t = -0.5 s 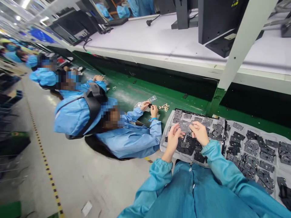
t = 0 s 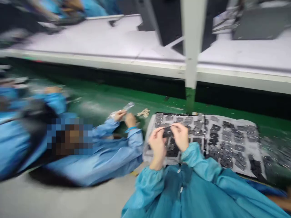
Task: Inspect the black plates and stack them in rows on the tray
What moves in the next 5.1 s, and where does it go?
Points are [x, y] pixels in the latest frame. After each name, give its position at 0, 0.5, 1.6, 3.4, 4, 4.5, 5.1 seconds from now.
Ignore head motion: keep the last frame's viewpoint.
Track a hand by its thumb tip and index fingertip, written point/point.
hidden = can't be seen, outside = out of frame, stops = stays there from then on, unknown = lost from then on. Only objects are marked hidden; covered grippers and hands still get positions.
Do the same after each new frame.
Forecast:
black plate: [168, 131] [178, 131] [165, 143] hidden hidden [162, 128] [161, 134]
right hand: [171, 127]/[169, 127] [182, 129]/[180, 127] [175, 141]/[176, 142] [171, 140]/[176, 145] [170, 138]/[172, 140] [181, 149]/[183, 151] [166, 138]/[170, 131]

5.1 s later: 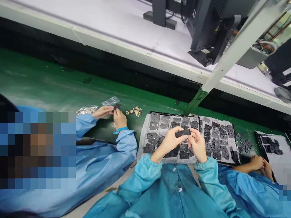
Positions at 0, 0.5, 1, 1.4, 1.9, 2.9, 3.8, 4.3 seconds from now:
black plate: [183, 133] [183, 134] [182, 136] [173, 146] hidden hidden hidden hidden
black plate: hidden hidden hidden hidden [166, 127] [158, 126] [155, 126] [154, 127]
left hand: [188, 136]/[185, 135] [186, 133]/[186, 129] [177, 133]/[182, 135] [170, 143]/[174, 142] unknown
right hand: [189, 136]/[189, 130] [191, 132]/[189, 132] [187, 137]/[185, 136] [177, 143]/[176, 143] [168, 126]/[168, 126] [162, 122]/[162, 123] [167, 142]/[166, 145] [171, 146]/[170, 148]

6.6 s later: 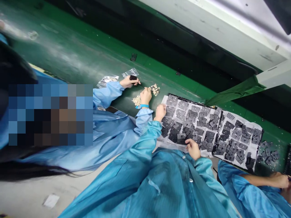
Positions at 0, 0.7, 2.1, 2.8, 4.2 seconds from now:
right hand: [189, 145]/[186, 143] [188, 143]/[187, 141] [192, 140]/[192, 139] [192, 142]/[190, 142] [184, 139]/[183, 139]

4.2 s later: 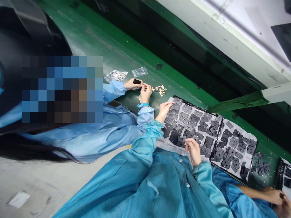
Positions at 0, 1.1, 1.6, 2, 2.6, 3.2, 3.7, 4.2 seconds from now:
black plate: hidden hidden [174, 138] [170, 139] [172, 139] [195, 135] [194, 139] [177, 108]
left hand: [172, 104]/[173, 103] [177, 105]/[178, 106] [173, 116]/[174, 115] [168, 144]/[167, 140] [174, 143]/[174, 136] [197, 134]/[194, 128] [187, 131]/[192, 132] [164, 94]/[163, 91]
right hand: [188, 141]/[186, 141] [194, 141]/[192, 141] [181, 131]/[181, 130] [170, 146]/[172, 140] [174, 141]/[173, 140] [198, 136]/[198, 133] [200, 134]/[196, 132] [199, 148]/[198, 147]

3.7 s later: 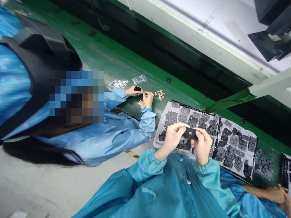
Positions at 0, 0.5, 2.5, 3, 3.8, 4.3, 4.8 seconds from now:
black plate: [191, 134] [175, 109] [176, 107] hidden hidden hidden hidden
black plate: hidden hidden hidden hidden [177, 106] [190, 124] [192, 125]
left hand: [185, 128]/[189, 129] [162, 97]/[161, 95] [176, 107]/[176, 106] [176, 106]/[177, 103] [180, 105]/[181, 104] [196, 127]/[191, 127] [188, 121]/[191, 122]
right hand: [197, 130]/[193, 129] [199, 145]/[198, 145] [197, 139]/[197, 137] [194, 143]/[192, 143] [194, 143]/[192, 143] [196, 122]/[194, 122] [198, 122]/[195, 121]

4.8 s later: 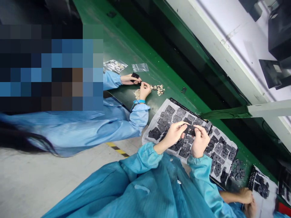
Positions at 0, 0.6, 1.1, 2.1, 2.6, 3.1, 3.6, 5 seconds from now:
black plate: [190, 130] [173, 103] hidden hidden hidden hidden hidden hidden
black plate: hidden hidden hidden [164, 129] [192, 134] [203, 148] [211, 147] [178, 127]
left hand: [188, 126]/[190, 128] [175, 103]/[176, 101] [191, 99]/[189, 97] [165, 130]/[164, 124] [188, 133]/[187, 126] [207, 142]/[201, 148] [217, 151]/[212, 145] [175, 125]/[177, 125]
right hand: [196, 128]/[193, 126] [190, 150]/[187, 149] [191, 172]/[188, 172] [181, 133]/[181, 129] [196, 136]/[193, 138] [210, 150]/[206, 152] [216, 149]/[214, 144] [186, 133]/[184, 133]

